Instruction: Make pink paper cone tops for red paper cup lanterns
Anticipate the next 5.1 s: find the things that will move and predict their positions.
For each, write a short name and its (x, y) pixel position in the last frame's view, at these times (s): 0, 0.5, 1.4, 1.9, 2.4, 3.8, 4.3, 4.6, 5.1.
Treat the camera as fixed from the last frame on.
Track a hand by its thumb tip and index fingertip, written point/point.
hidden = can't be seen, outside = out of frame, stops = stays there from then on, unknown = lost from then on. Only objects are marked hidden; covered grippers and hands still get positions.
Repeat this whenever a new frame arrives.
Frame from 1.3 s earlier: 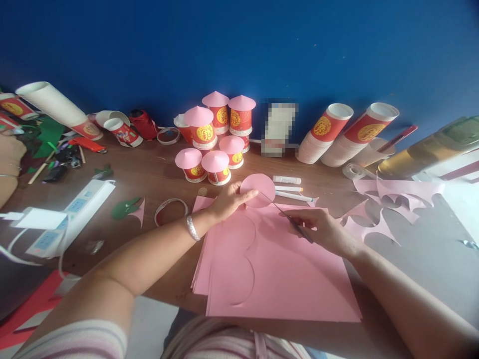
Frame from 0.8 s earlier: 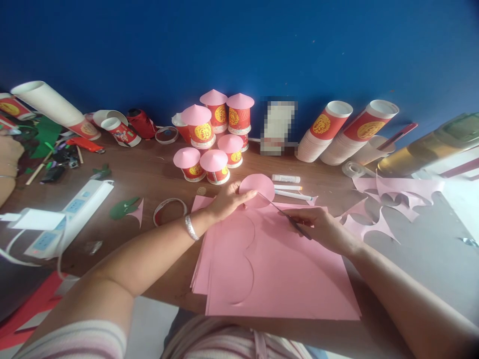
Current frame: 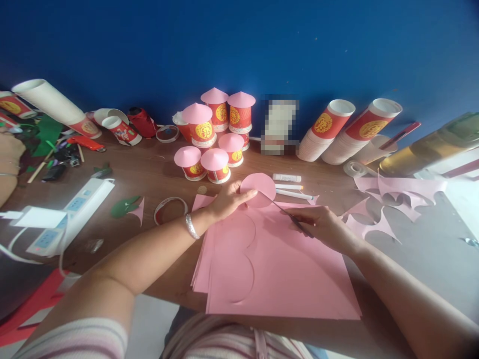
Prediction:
pink paper circle (cone top): (258, 189) (258, 190) (254, 184) (259, 187) (270, 213) (267, 219) (265, 225) stops
dark-handled scissors: (293, 219) (293, 219) (304, 225) (308, 229) (295, 247) stops
white glue stick: (287, 177) (287, 177) (287, 177) (287, 177) (287, 177) (283, 175) (274, 205) (279, 201) (269, 206)
left hand: (259, 191)/(256, 196) (259, 192)/(255, 196) (255, 185)/(254, 190) (260, 192)/(255, 192) (268, 206)/(262, 186) (264, 207)/(262, 190) (269, 215)/(272, 200) (266, 210)/(267, 198) (270, 212)/(264, 207)
right hand: (289, 223)/(277, 215) (289, 223)/(277, 214) (306, 229)/(300, 229) (300, 210)/(297, 210) (279, 217)/(286, 224) (292, 179)/(288, 175) (281, 206)/(274, 200) (287, 200)/(282, 197) (278, 209)/(280, 206)

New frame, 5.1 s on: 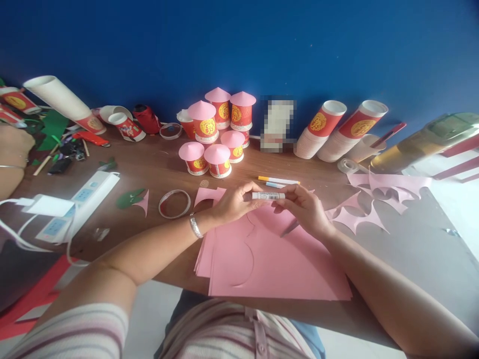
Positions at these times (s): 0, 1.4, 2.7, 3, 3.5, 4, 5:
left hand: (269, 201)/(263, 198) (270, 207)/(263, 202) (266, 205)/(252, 205) (264, 204)/(252, 206) (256, 201)/(252, 206) (255, 200)/(250, 206) (258, 203)/(251, 206)
right hand: (276, 197)/(278, 196) (277, 200)/(271, 206) (269, 203)/(268, 204) (267, 203)/(267, 205) (267, 198)/(269, 202) (274, 194)/(274, 197) (268, 202)/(268, 204)

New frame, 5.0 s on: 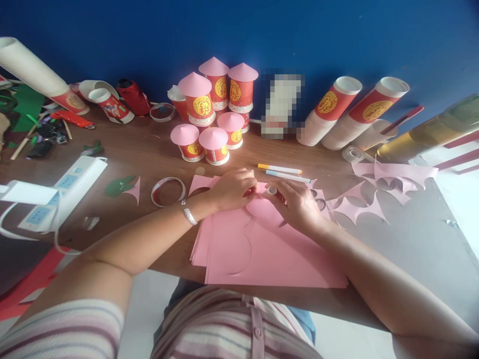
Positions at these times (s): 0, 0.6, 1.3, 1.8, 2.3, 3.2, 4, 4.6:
white glue stick: (272, 189) (291, 177) (281, 184) (285, 180) (285, 172) (264, 188) (284, 166) (274, 174)
left hand: (257, 192)/(249, 195) (251, 189)/(247, 194) (251, 190)/(249, 194) (249, 191)/(246, 195) (267, 197)/(260, 175) (264, 190)/(258, 189) (253, 179)/(254, 165) (257, 179)/(260, 170)
right hand: (268, 191)/(268, 194) (289, 175)/(288, 177) (278, 184)/(277, 186) (280, 180)/(280, 182) (294, 171)/(282, 175) (277, 184)/(271, 185) (290, 172)/(291, 170) (284, 179)/(280, 174)

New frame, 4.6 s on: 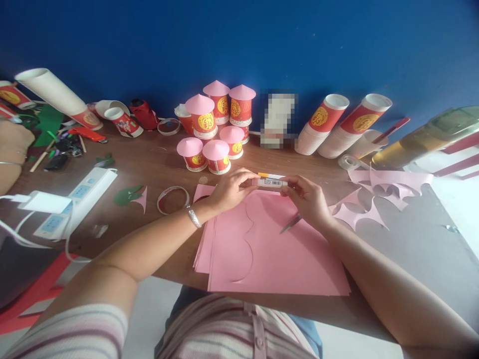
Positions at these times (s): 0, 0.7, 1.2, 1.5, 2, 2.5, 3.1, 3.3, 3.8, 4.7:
pink paper circle (cone top): (263, 209) (263, 209) (263, 203) (265, 203) (265, 202) (262, 200) (263, 199) (265, 200) (267, 200) (262, 201)
left hand: (257, 187)/(260, 179) (261, 206)/(265, 189) (260, 215)/(266, 187) (263, 217)/(268, 188) (261, 211)/(270, 189) (261, 188)/(254, 192) (262, 191)/(253, 195) (265, 194)/(255, 199) (267, 194)/(257, 199) (267, 196)/(257, 203)
right hand: (283, 187)/(279, 182) (281, 189)/(278, 187) (265, 210)/(272, 200) (264, 213)/(269, 193) (269, 210)/(266, 193) (271, 203)/(270, 189) (272, 197)/(276, 203) (270, 196)/(276, 203) (268, 197)/(276, 202) (265, 200)/(268, 190)

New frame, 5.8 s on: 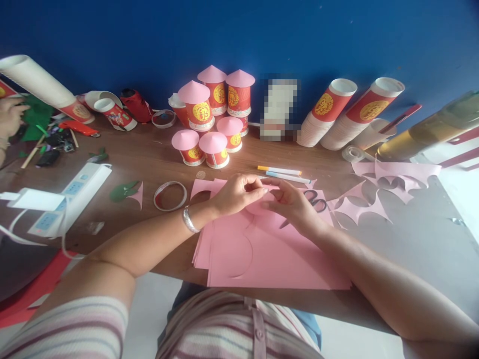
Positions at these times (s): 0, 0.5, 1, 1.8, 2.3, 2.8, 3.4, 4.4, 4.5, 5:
pink paper circle (cone top): (262, 200) (262, 200) (264, 199) (263, 199) (262, 193) (264, 198) (262, 193) (264, 188) stops
left hand: (268, 191)/(261, 198) (271, 189)/(259, 199) (265, 190)/(258, 195) (266, 191)/(257, 196) (262, 189)/(260, 191) (267, 193)/(261, 196) (259, 185)/(253, 189) (258, 178)/(250, 187) (258, 178)/(250, 187) (254, 171)/(249, 184)
right hand: (259, 202)/(260, 181) (261, 201)/(261, 180) (270, 192)/(268, 177) (272, 186)/(274, 197) (277, 187)/(271, 196) (264, 203)/(259, 204) (276, 187)/(272, 199) (282, 180)/(282, 198) (279, 185)/(276, 196) (282, 181)/(278, 193)

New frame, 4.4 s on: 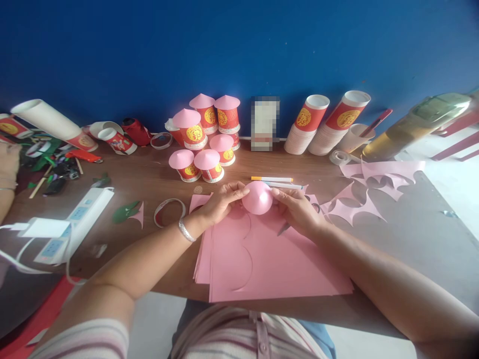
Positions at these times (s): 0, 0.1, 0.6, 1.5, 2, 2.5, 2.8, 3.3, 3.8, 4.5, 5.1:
pink paper circle (cone top): (257, 197) (257, 197) (257, 195) (259, 201) (259, 203) (258, 202) (256, 195) (198, 196) (192, 194) stops
white glue stick: (275, 191) (275, 191) (275, 191) (275, 191) (275, 191) (275, 191) (275, 191) (275, 191) (275, 191) (275, 191) (264, 191)
left hand: (249, 190)/(244, 198) (250, 189)/(244, 198) (246, 183)/(243, 195) (250, 191)/(244, 198) (251, 193)/(244, 201) (249, 189)/(243, 197) (246, 183)/(241, 191) (194, 192)/(191, 193) (187, 191)/(186, 188) (173, 189)/(176, 190) (261, 189)/(263, 192)
right hand: (271, 189)/(275, 206) (269, 194)/(269, 204) (271, 191)/(270, 201) (265, 202)/(265, 206) (264, 208)/(262, 210) (270, 196)/(275, 207) (276, 185)/(276, 204) (262, 197)/(265, 214) (260, 202)/(263, 215) (261, 200)/(268, 215) (269, 192)/(268, 199)

